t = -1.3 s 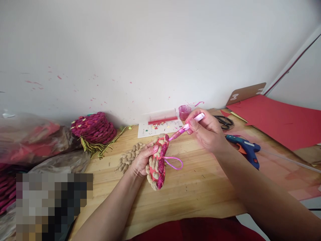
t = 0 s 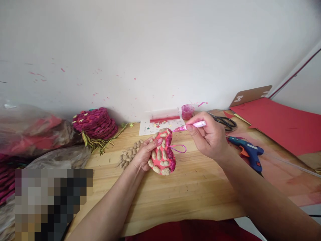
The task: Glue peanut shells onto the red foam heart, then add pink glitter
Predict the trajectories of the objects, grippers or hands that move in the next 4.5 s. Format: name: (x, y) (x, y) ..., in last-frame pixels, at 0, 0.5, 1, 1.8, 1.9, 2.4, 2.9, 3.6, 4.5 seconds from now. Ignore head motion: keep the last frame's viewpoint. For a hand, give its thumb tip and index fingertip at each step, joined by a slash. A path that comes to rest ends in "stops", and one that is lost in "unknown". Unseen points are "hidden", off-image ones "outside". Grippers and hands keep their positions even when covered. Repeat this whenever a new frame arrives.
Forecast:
white and pink paintbrush: (190, 127) (186, 129) (184, 130) (178, 136) (177, 138) (184, 126) (190, 123) (186, 126) (185, 126)
right hand: (188, 126)/(189, 127) (186, 128)/(186, 129) (183, 130)/(183, 132) (174, 137)/(174, 140) (174, 138)/(174, 142) (184, 124)/(185, 124) (189, 119)/(190, 120) (186, 122)/(187, 123) (185, 124)/(186, 124)

